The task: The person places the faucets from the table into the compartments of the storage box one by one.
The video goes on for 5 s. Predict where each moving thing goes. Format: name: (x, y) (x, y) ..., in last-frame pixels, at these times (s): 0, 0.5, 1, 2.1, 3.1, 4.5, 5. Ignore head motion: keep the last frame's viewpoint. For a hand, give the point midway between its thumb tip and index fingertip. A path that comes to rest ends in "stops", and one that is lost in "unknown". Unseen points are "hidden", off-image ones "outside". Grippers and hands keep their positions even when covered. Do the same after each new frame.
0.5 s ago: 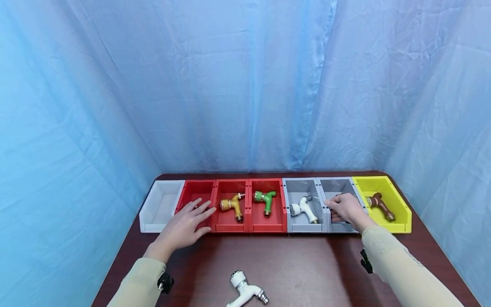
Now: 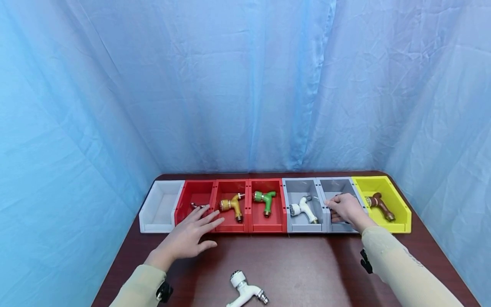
large white faucet with chrome spout: (246, 291) (246, 291) (246, 291) (246, 286) (238, 260) (211, 209) (197, 199)
left hand: (222, 231) (230, 253) (238, 275) (248, 300) (239, 278) (215, 225) (202, 214)

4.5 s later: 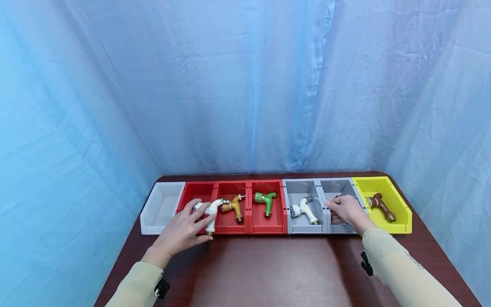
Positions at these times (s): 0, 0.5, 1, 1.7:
large white faucet with chrome spout: (211, 211) (197, 200) (175, 193) (166, 194)
left hand: (216, 226) (203, 215) (183, 207) (173, 207)

